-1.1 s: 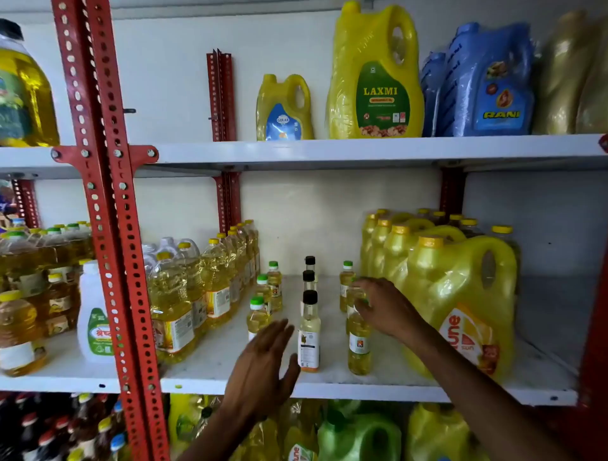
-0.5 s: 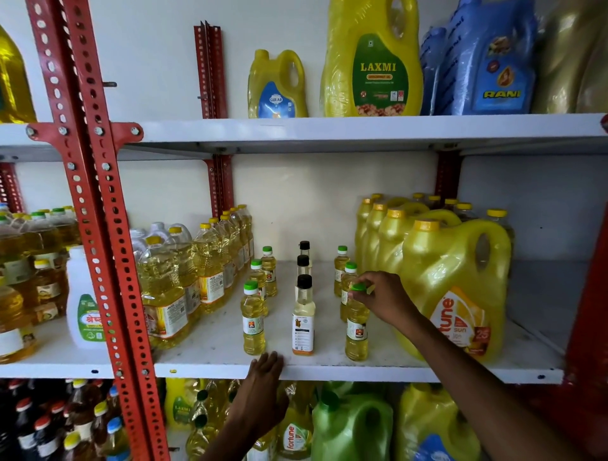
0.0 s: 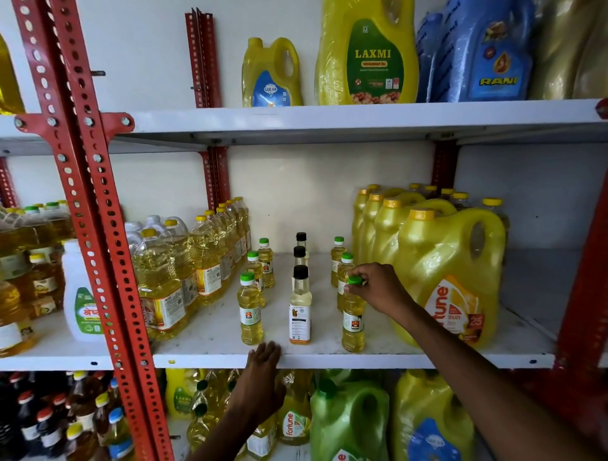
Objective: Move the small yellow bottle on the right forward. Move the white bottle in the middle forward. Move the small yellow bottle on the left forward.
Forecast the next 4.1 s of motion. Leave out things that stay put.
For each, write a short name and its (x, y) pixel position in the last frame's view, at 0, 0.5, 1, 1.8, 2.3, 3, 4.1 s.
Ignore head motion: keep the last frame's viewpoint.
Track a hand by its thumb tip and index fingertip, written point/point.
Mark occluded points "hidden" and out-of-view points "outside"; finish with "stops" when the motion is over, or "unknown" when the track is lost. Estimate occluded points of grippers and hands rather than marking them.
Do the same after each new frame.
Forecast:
left hand: (286, 378)/(279, 338) (283, 382)/(275, 339) (278, 384)/(274, 337) (277, 385)/(273, 337) (276, 386)/(272, 339) (230, 377)/(220, 338) (231, 377)/(221, 340)
right hand: (345, 290)/(348, 275) (338, 285)/(349, 267) (299, 282)/(294, 266) (289, 290)/(293, 271) (291, 291)/(295, 273) (252, 286)/(240, 274) (230, 295)/(236, 278)

